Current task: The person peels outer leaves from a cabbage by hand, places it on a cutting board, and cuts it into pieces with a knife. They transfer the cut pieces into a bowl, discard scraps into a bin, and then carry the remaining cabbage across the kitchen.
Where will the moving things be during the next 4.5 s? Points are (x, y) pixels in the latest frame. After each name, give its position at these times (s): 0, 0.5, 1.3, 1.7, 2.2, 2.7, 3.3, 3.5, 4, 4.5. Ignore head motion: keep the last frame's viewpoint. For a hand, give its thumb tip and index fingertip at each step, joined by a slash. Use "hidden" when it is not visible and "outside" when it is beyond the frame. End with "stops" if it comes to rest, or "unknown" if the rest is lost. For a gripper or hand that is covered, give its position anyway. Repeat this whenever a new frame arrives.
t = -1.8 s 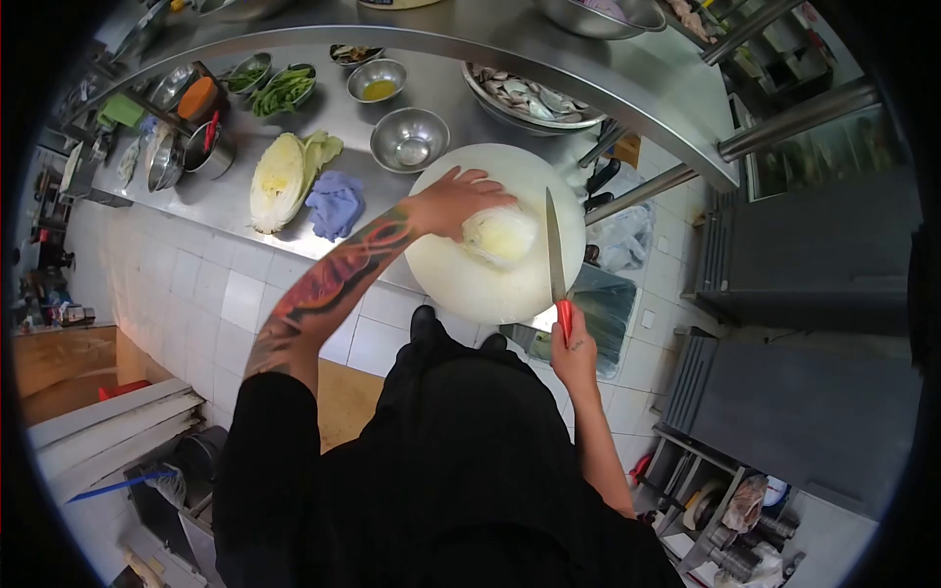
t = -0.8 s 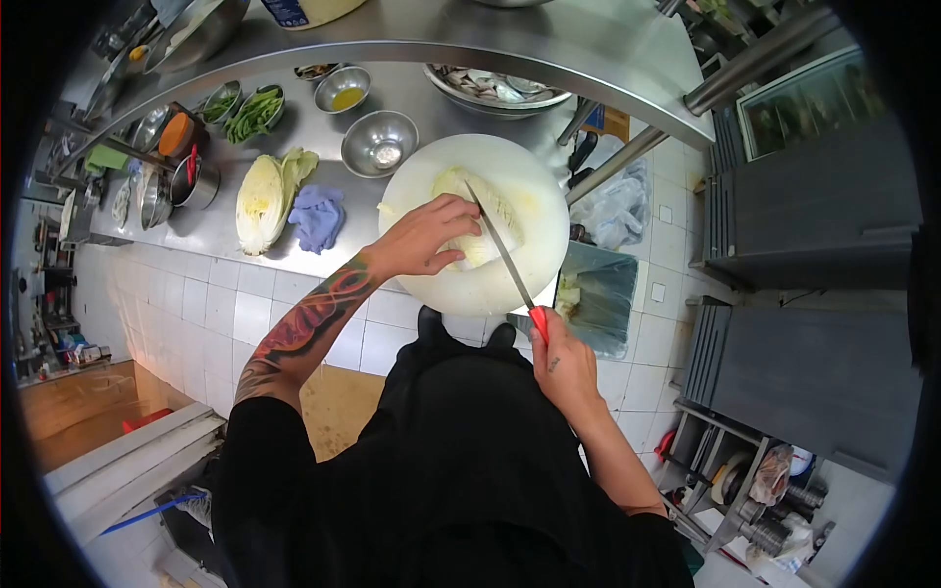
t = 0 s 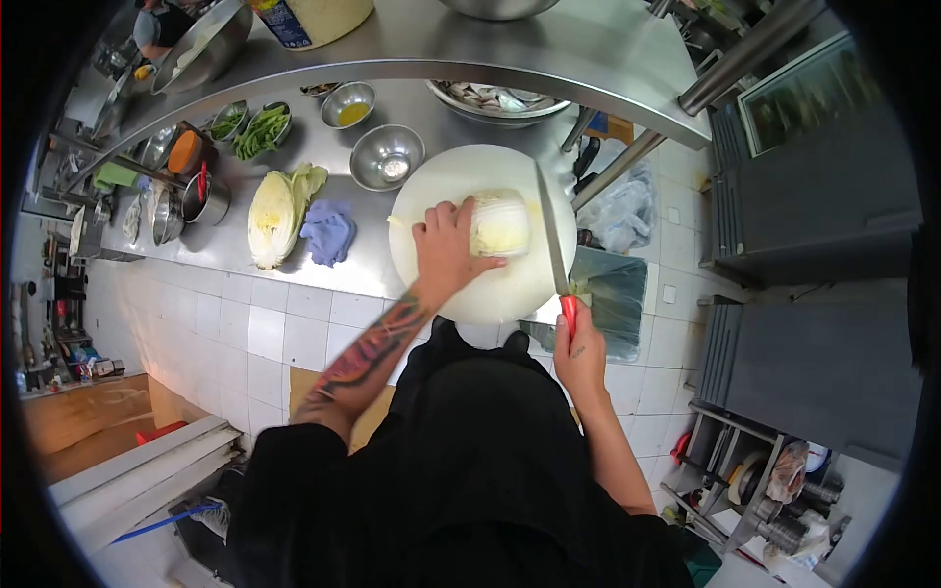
red-handled kitchen knife: (556, 250) (505, 265) (504, 265) (496, 251) (503, 266) (537, 299) (545, 218) (539, 215) (539, 212) (536, 208)
napa cabbage chunk with white stem: (490, 225) (487, 233) (488, 230) (492, 230) (503, 236) (498, 233) (517, 236) (512, 233) stops
left hand: (495, 265)/(480, 199) (444, 250)/(456, 230) (455, 248)/(473, 235) (454, 250)/(469, 237) (476, 270)/(473, 218) (473, 266)/(451, 197) (512, 233)/(518, 186) (505, 223)/(521, 191) (485, 232)/(508, 185) (491, 194)/(508, 183)
right hand: (562, 313)/(569, 295) (532, 334)/(542, 306) (527, 338)/(542, 318) (513, 306)/(527, 304) (520, 320)/(535, 321) (580, 362)/(585, 342) (546, 270)/(558, 233) (542, 274)/(552, 238) (538, 275)/(560, 247) (530, 280)/(555, 253)

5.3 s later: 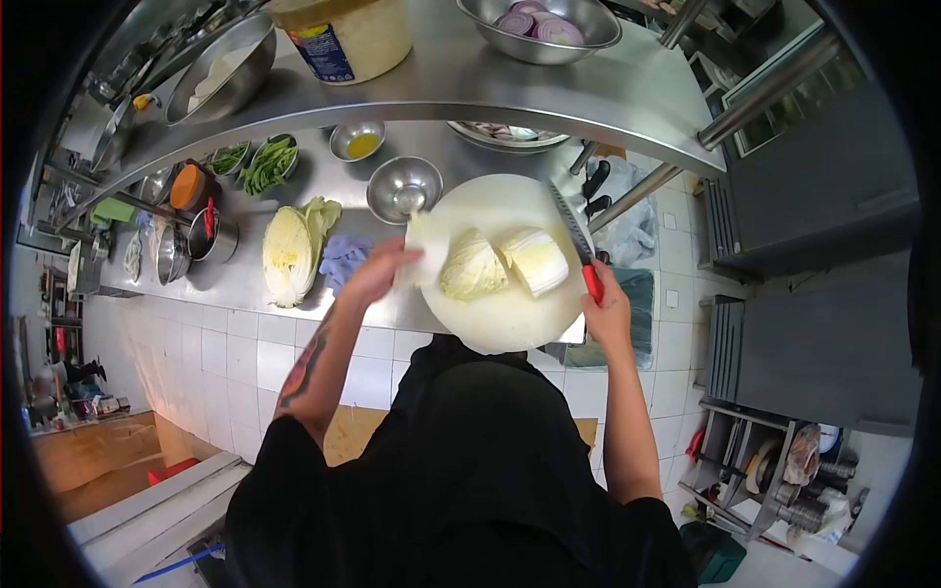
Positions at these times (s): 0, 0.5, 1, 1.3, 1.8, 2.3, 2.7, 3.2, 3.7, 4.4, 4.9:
red-handled kitchen knife: (578, 241) (537, 279) (491, 287) (484, 301) (488, 312) (491, 314) (559, 297) (588, 300) (589, 312) (596, 296) (575, 292)
leafy napa cabbage tip: (472, 268) (496, 228) (487, 226) (487, 226) (487, 226) (487, 226) (487, 226) (487, 226) (494, 223) (487, 209) (487, 209)
cabbage leaf piece: (426, 247) (466, 230) (455, 282) (457, 286) (464, 285) (469, 275) (474, 271) (412, 191) stops
left hand: (422, 249)/(432, 241) (461, 225)/(461, 213) (435, 284)/(430, 279) (442, 284)/(436, 293) (448, 288)/(445, 303) (437, 300)/(438, 303) (470, 277)/(462, 258) (400, 193)/(394, 187) (483, 237)/(514, 199) (477, 296)/(522, 291) (520, 294)/(526, 240)
right hand: (585, 289)/(594, 257) (555, 336)/(558, 313) (521, 332)/(526, 316) (519, 342)/(526, 329) (526, 354)/(532, 341) (525, 350)/(536, 341) (562, 350)/(567, 342) (583, 354)/(586, 349) (586, 359)/(595, 347) (597, 346)/(602, 330) (583, 338)/(586, 325)

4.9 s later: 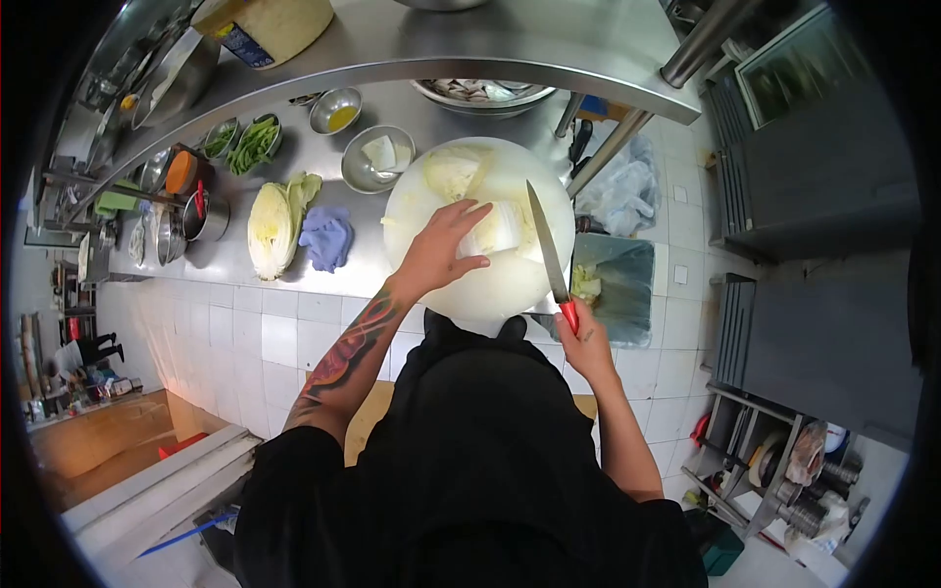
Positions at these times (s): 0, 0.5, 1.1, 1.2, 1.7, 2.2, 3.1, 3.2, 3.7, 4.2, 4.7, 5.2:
red-handled kitchen knife: (551, 260) (498, 265) (452, 281) (456, 280) (487, 281) (477, 274) (472, 317) (471, 317) (475, 308) (531, 292) (549, 284) (550, 289)
cabbage leaf piece: hidden (434, 241) (414, 258) (417, 261) (419, 252) (435, 265) (453, 263) (451, 263) (440, 287) (461, 272) (404, 227) (382, 157)
left hand: (485, 260)/(488, 203) (442, 266)/(426, 213) (414, 288)/(419, 261) (414, 288)/(418, 252) (386, 227)/(378, 206) (430, 282)/(417, 245) (429, 297)/(437, 281) (428, 296)/(436, 281) (420, 299)/(431, 282) (457, 285)/(460, 245) (404, 226)/(397, 206) (378, 163)/(343, 141)
right hand: (557, 310)/(564, 296) (509, 321)/(518, 297) (474, 332)/(483, 309) (476, 333)/(487, 311) (499, 341)/(508, 317) (492, 333)/(500, 309) (500, 370)/(506, 348) (502, 367)/(508, 351) (501, 351)/(514, 343) (535, 352)/(542, 343) (548, 347)/(552, 336) (547, 349)/(554, 337)

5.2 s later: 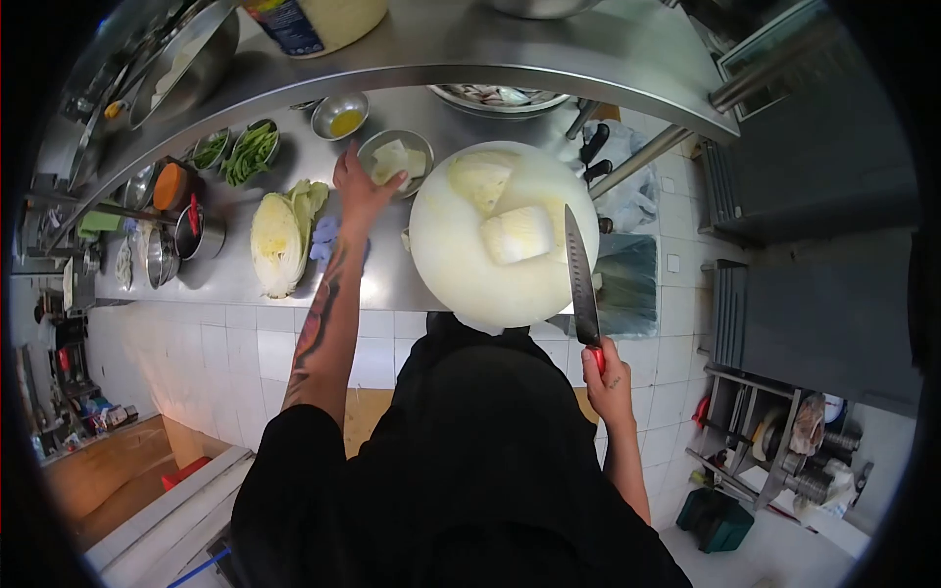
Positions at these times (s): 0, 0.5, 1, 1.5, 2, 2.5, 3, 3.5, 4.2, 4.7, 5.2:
red-handled kitchen knife: (584, 291) (591, 295) (591, 296) (503, 290) (494, 297) (494, 291) (563, 282) (587, 282) (600, 286) (603, 288) (590, 288)
cabbage leaf piece: hidden hidden (553, 228) (461, 263) (463, 264) (459, 262) (473, 264) (478, 271) (474, 313) (480, 320) (371, 152)
left hand: (395, 169)/(356, 146) (534, 252)/(547, 212) (537, 236)/(547, 226) (445, 269)/(445, 261) (444, 268)/(443, 262) (433, 275)/(427, 257) (483, 267)/(463, 237) (485, 272)/(470, 244) (461, 258)/(458, 242) (480, 323)/(480, 302) (379, 152)/(351, 123)
right hand: (585, 349)/(589, 337) (588, 342)/(593, 335) (586, 343)/(592, 333) (535, 339)/(539, 318) (528, 338)/(534, 326) (526, 330)/(536, 319) (567, 342)/(574, 328) (581, 341)/(586, 329) (590, 344)/(596, 331) (592, 347)/(598, 334) (586, 341)/(592, 330)

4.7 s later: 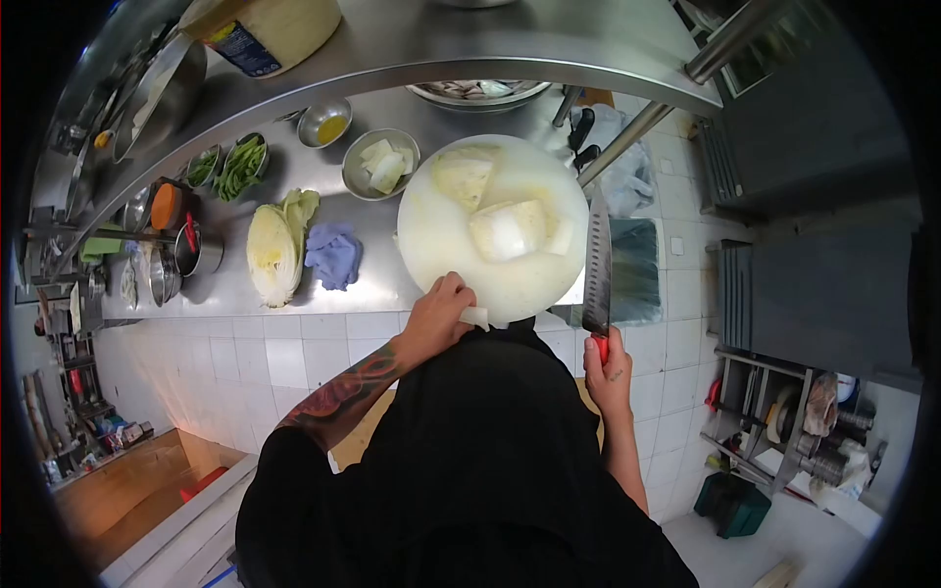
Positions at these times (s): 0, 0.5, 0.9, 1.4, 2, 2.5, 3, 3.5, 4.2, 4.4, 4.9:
red-handled kitchen knife: (597, 276) (584, 277) (571, 271) (496, 272) (478, 281) (550, 266) (581, 272) (585, 282) (590, 284) (590, 285) (510, 273)
cabbage leaf piece: (473, 316) (356, 157) (377, 160) (377, 160) (377, 160) (377, 160) (377, 160) hidden hidden hidden hidden
cabbage leaf piece: hidden hidden (503, 241) (449, 259) (458, 248) (452, 254) (429, 230) (381, 163) stops
cabbage leaf piece: hidden hidden hidden hidden hidden hidden hidden hidden (544, 208) (514, 189) (450, 246)
left hand: (473, 319)/(471, 298) (362, 156)/(332, 131) (512, 259)/(509, 209) (450, 280)/(429, 248) (439, 284)/(444, 270) (457, 283)/(442, 247) (446, 235)/(425, 215) (502, 230)/(494, 182) (529, 218)/(534, 177) (498, 207)/(492, 163) (446, 280)/(417, 228)
right hand: (588, 338)/(595, 324) (583, 332)/(589, 320) (573, 329)/(582, 314) (531, 320)/(534, 296) (512, 322)/(526, 318) (558, 324)/(564, 316) (580, 330)/(585, 321) (586, 331)/(592, 323) (588, 331)/(593, 324) (588, 330)/(594, 321) (533, 322)/(539, 297)

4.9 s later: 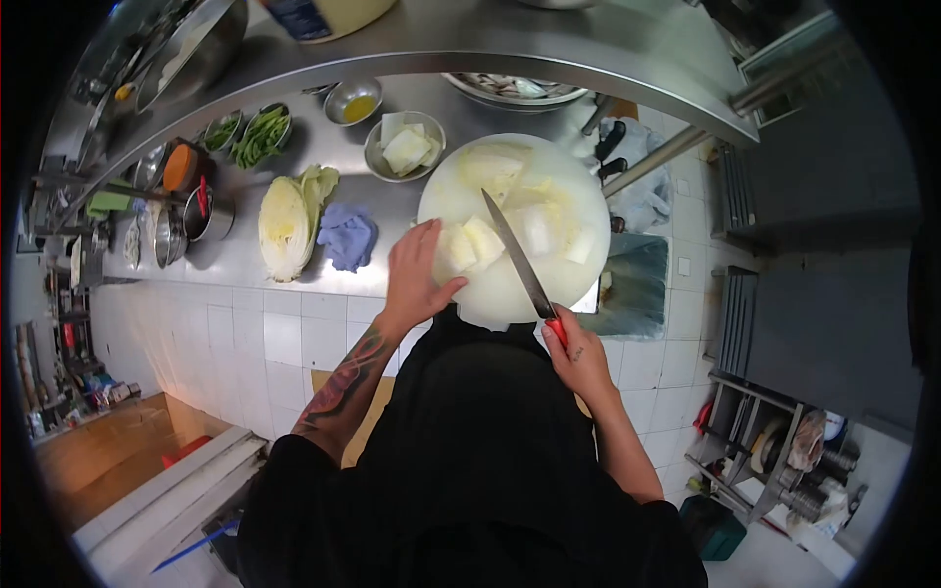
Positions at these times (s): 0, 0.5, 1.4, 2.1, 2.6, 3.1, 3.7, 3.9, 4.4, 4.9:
red-handled kitchen knife: (528, 275) (522, 275) (506, 262) (513, 269) (518, 269) (515, 276) (483, 278) (509, 271) (586, 281) (596, 274)
cabbage leaf piece: (479, 241) (460, 223) (460, 223) (460, 223) (460, 223) (460, 223) (460, 223) (460, 223) (479, 231) hidden
cabbage leaf piece: (457, 248) (430, 226) (453, 257) (464, 251) (461, 250) (459, 258) (459, 260) (461, 266) (474, 259) (471, 275)
left hand: (462, 274)/(440, 218) (446, 237)/(433, 197) (444, 271)/(448, 245) (475, 273)/(449, 224) (452, 277)/(447, 261) (443, 276)/(443, 265) (441, 282)/(440, 273) (444, 289)/(447, 265) (469, 280)/(495, 219) (469, 282)/(474, 260)
right hand: (545, 326)/(553, 301) (538, 330)/(547, 306) (538, 299)/(554, 294) (534, 316)/(543, 306) (542, 321)/(550, 308) (538, 320)/(544, 309) (519, 319)/(533, 313) (535, 321)/(542, 308) (580, 343)/(585, 337) (587, 336)/(592, 328)

